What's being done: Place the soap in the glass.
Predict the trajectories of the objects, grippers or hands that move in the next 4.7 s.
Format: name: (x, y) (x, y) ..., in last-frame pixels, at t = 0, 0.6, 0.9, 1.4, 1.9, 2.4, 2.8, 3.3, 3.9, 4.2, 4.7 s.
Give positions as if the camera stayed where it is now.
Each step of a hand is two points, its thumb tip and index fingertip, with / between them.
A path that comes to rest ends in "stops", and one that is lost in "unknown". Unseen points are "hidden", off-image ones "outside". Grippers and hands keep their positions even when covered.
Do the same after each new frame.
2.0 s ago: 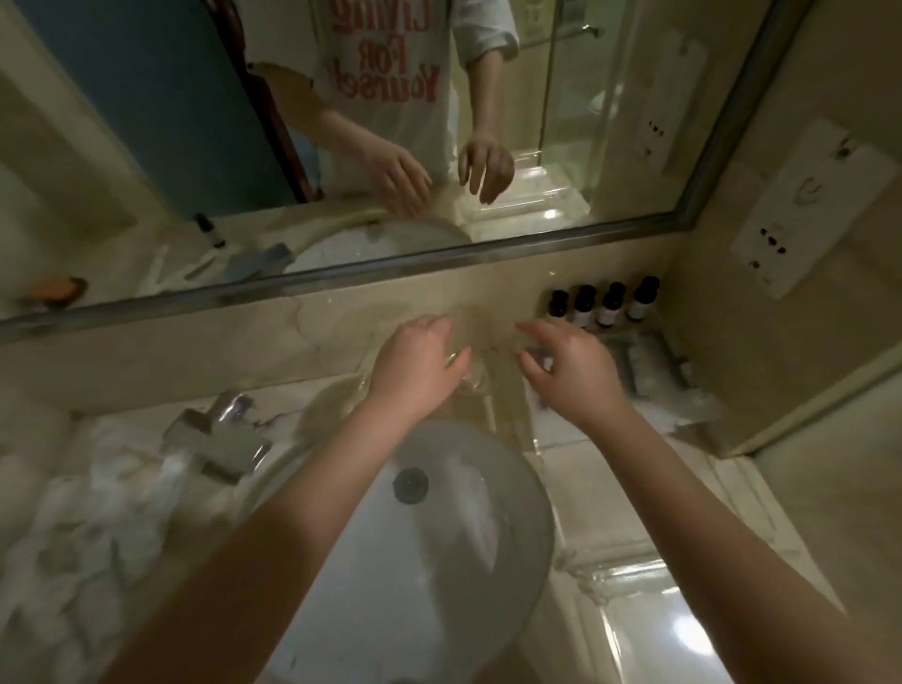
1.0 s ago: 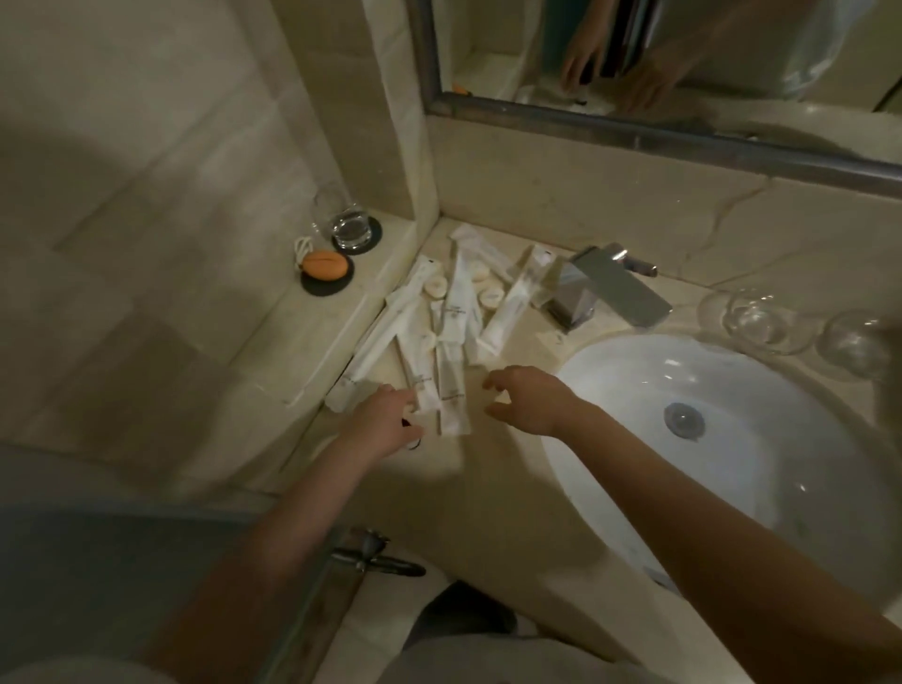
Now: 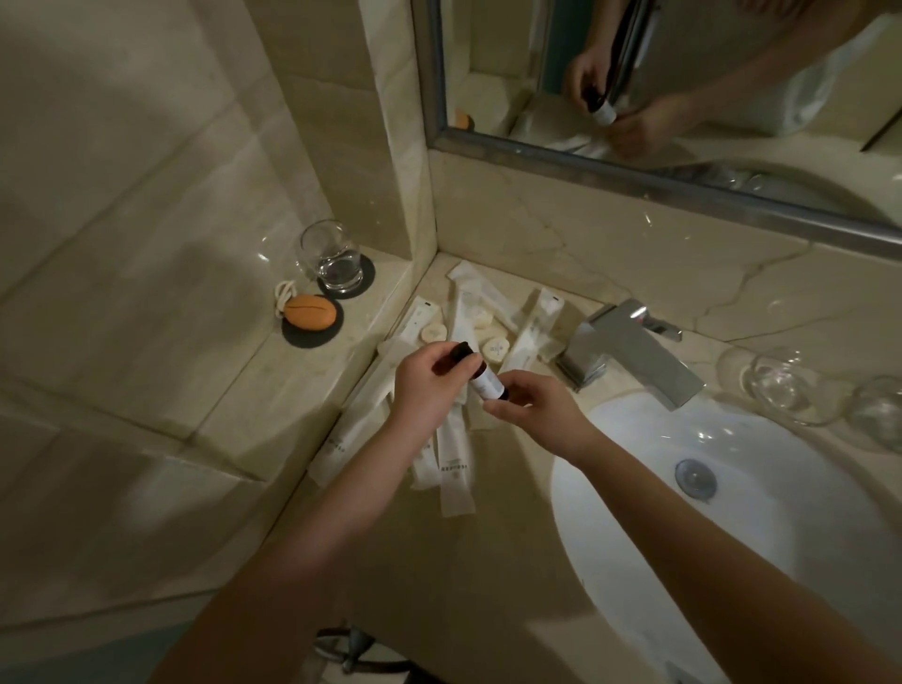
small dark bottle with white label: (481, 375) (443, 332) (441, 334) (606, 388) outside outside outside outside outside outside outside
small round white soap: (495, 348) (549, 361) (586, 369) (671, 388) outside outside outside outside outside outside outside
left hand: (478, 356)/(475, 355) (448, 314)/(442, 313) (445, 310)/(439, 313) (625, 350)/(590, 358) outside outside outside outside outside outside outside
right hand: (482, 404)/(487, 398) (499, 359)/(497, 338) (489, 352)/(488, 322) (652, 411)/(664, 371) outside outside outside outside outside outside outside

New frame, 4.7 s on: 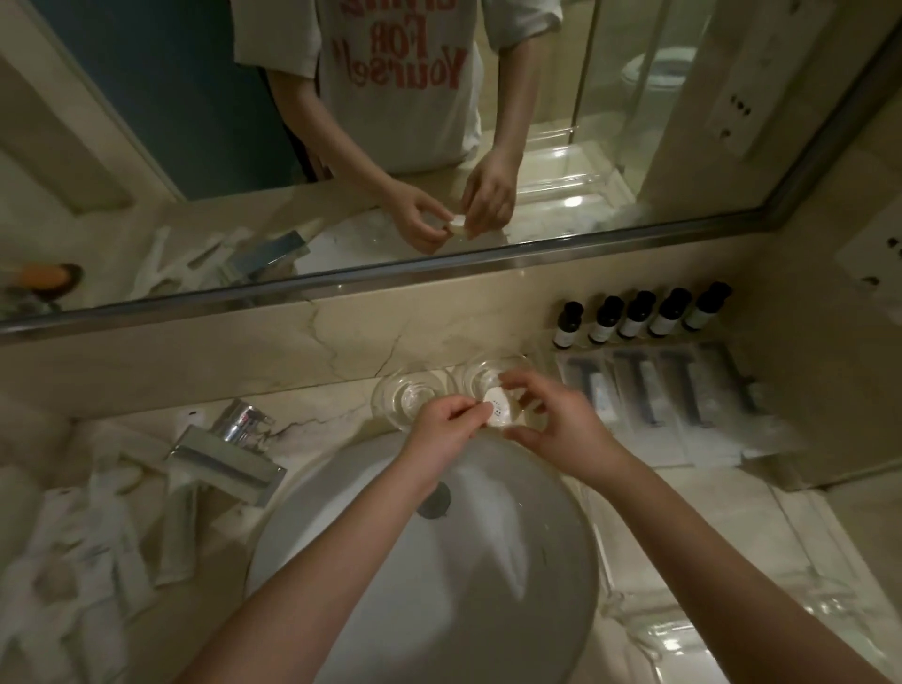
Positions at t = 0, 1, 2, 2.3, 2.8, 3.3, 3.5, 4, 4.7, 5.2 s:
small round white soap: (496, 408) (500, 382) (511, 377) stops
small round white soap: hidden hidden (24, 545) (44, 534) (48, 522) outside (0, 549) (217, 507) (402, 392) (403, 393)
small round white soap: hidden hidden (55, 502) (48, 498) (38, 491) (27, 484) (44, 504) (307, 496) (437, 383) (436, 391)
left hand: (489, 405)/(493, 416) (429, 405)/(424, 387) (30, 585)/(27, 561) (44, 545)/(48, 505) (57, 531)/(56, 512) outside outside/(22, 519) (224, 509)/(217, 493) (402, 392)/(399, 385) (407, 402)/(403, 373)
right hand: (501, 431)/(498, 380) (509, 382)/(502, 358) (112, 563)/(111, 513) (118, 492)/(119, 469) (121, 480)/(123, 455) (28, 507)/(35, 462) (41, 536)/(48, 485) (299, 529)/(293, 480) (447, 387)/(434, 367) (433, 399)/(429, 368)

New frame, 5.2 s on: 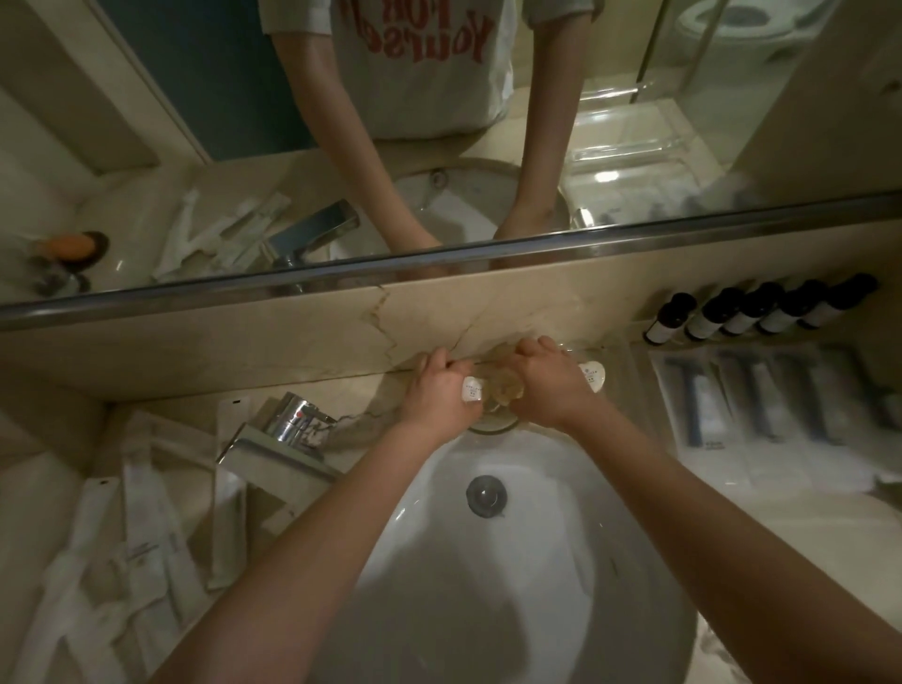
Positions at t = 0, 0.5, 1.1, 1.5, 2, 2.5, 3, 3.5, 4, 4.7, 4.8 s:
small round white soap: (110, 621) (110, 621) (110, 621) (110, 621) (112, 617) (114, 613) (62, 636) (153, 577) (468, 533) (556, 372) (557, 377)
left hand: (476, 399)/(468, 366) (483, 400)/(472, 372) (456, 399)/(442, 370) (289, 528)/(282, 490) (94, 654)/(86, 627) (111, 627)/(102, 598) (66, 649)/(43, 599) (122, 613)/(123, 575) (458, 523)/(455, 531) (506, 402)/(498, 374) (521, 398)/(515, 370)
right hand: (507, 397)/(499, 361) (501, 401)/(496, 362) (501, 399)/(501, 360) (368, 515)/(368, 468) (179, 617)/(177, 572) (146, 602)/(139, 556) (36, 637)/(59, 637) (151, 596)/(149, 613) (477, 583)/(466, 511) (559, 389)/(559, 349) (557, 394)/(551, 352)

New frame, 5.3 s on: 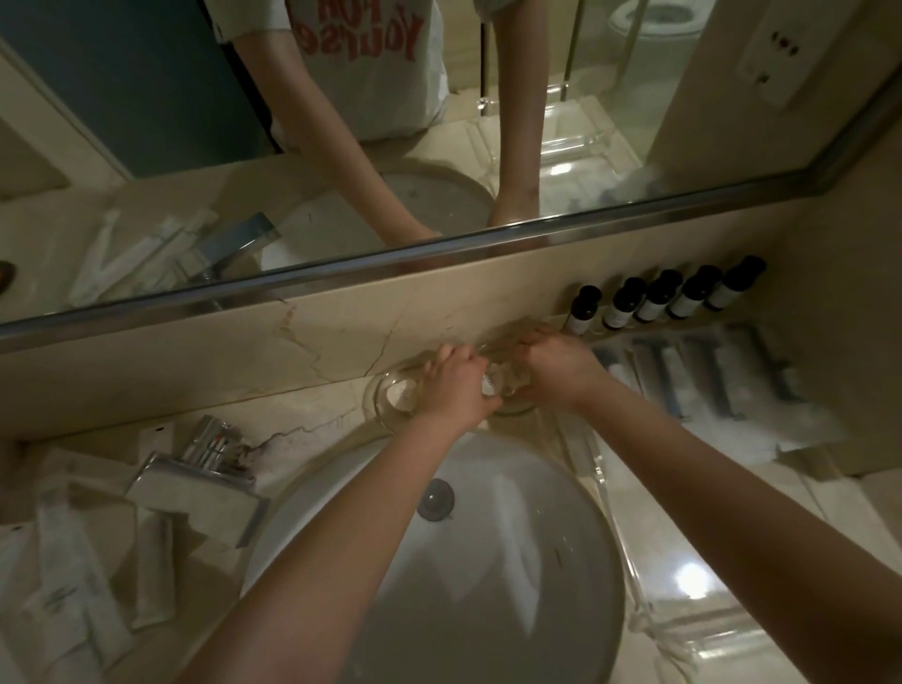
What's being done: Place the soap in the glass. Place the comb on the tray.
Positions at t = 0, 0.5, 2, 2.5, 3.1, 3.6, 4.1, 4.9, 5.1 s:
long white comb packet: (155, 529) (155, 529) (155, 529) (143, 510) (48, 537) (302, 555) (561, 614) (691, 596) (756, 540)
long white comb packet: (58, 557) (58, 557) (58, 557) (53, 554) outside (155, 587) (466, 494) (608, 502) (612, 488)
left hand: (501, 394)/(487, 359) (496, 388)/(489, 357) (39, 673)/(30, 657) (70, 594)/(38, 592) outside/(6, 629) outside (458, 555)/(473, 599) (619, 596)/(608, 581) (616, 561)/(609, 580)
right hand: (510, 392)/(514, 354) (524, 380)/(526, 355) (116, 670)/(147, 610) (150, 559)/(179, 520) (92, 614)/(86, 586) (317, 661)/(301, 629) outside/(639, 637) (789, 577)/(806, 581) (856, 535)/(890, 546)

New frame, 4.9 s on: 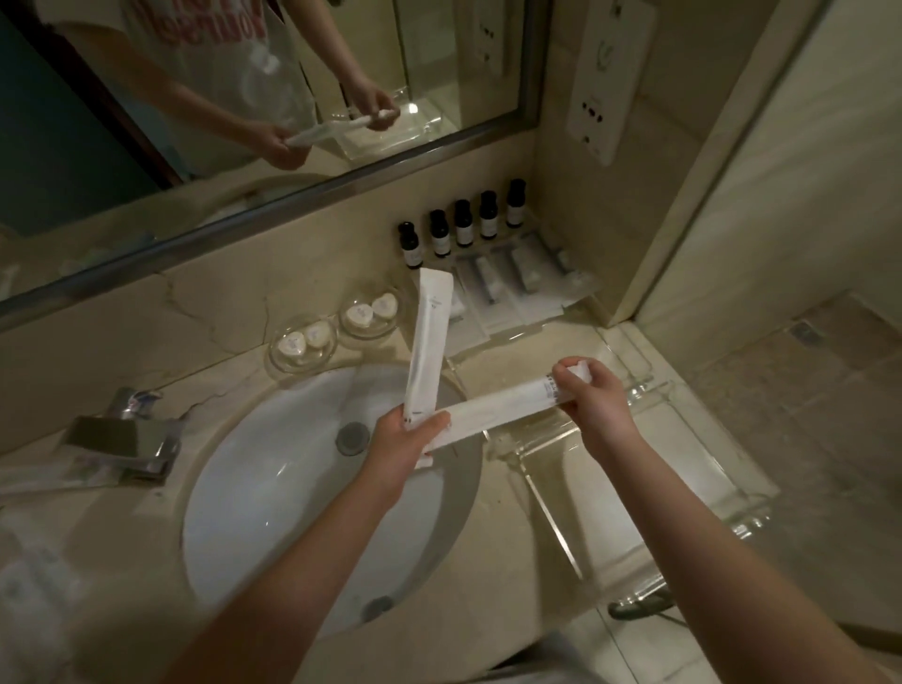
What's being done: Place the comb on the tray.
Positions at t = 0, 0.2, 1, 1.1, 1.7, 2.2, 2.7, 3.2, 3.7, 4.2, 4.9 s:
long white comb packet: (500, 406) (548, 365) (515, 348) stops
long white comb packet: (428, 355) (432, 347) (449, 336) (453, 333) (520, 329) (485, 356) (555, 340) (528, 353) (525, 355) (531, 359) (531, 359)
left hand: (443, 412)/(439, 409) (442, 394)/(439, 407) (448, 387)/(448, 403) (451, 383)/(452, 398) (440, 356)/(423, 354) (487, 333)/(493, 345) (508, 375)/(499, 360) (504, 400)/(508, 367) (504, 400)/(507, 372) (496, 388)/(492, 358) (167, 564)/(153, 539)
right hand: (553, 371)/(560, 368) (600, 339)/(613, 335) (557, 330)/(575, 314) (565, 324)/(580, 309) (579, 305)/(579, 310) (535, 382)/(533, 371) (612, 302)/(615, 298) (575, 340)/(600, 323) (576, 367)/(572, 344) (547, 373)/(551, 337) (250, 504)/(237, 463)

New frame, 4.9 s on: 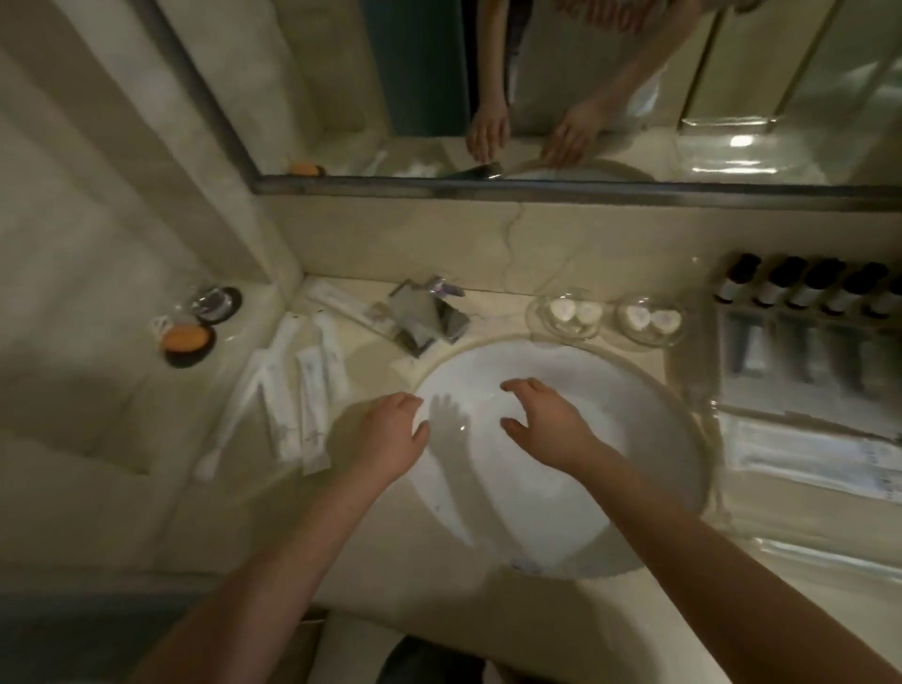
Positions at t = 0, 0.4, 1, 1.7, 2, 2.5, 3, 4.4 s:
long white comb packet: (333, 355) (333, 355) (327, 348) (334, 326) (386, 320) (548, 391) (697, 427) (798, 508)
long white comb packet: (279, 406) (279, 406) (281, 400) (284, 355) (332, 332) (490, 328) (634, 336) (730, 416)
left hand: (425, 419)/(418, 395) (277, 422)/(266, 416) (287, 411)/(270, 408) (274, 390)/(269, 390) (353, 354)/(351, 366) (525, 352)/(520, 355) (670, 376)/(662, 374) (742, 444)/(735, 450)
right hand: (502, 418)/(503, 380) (365, 407)/(371, 373) (336, 377)/(347, 363) (347, 351)/(348, 362) (421, 364)/(407, 358) (586, 433)/(594, 390) (720, 480)/(738, 488) (901, 515)/outside

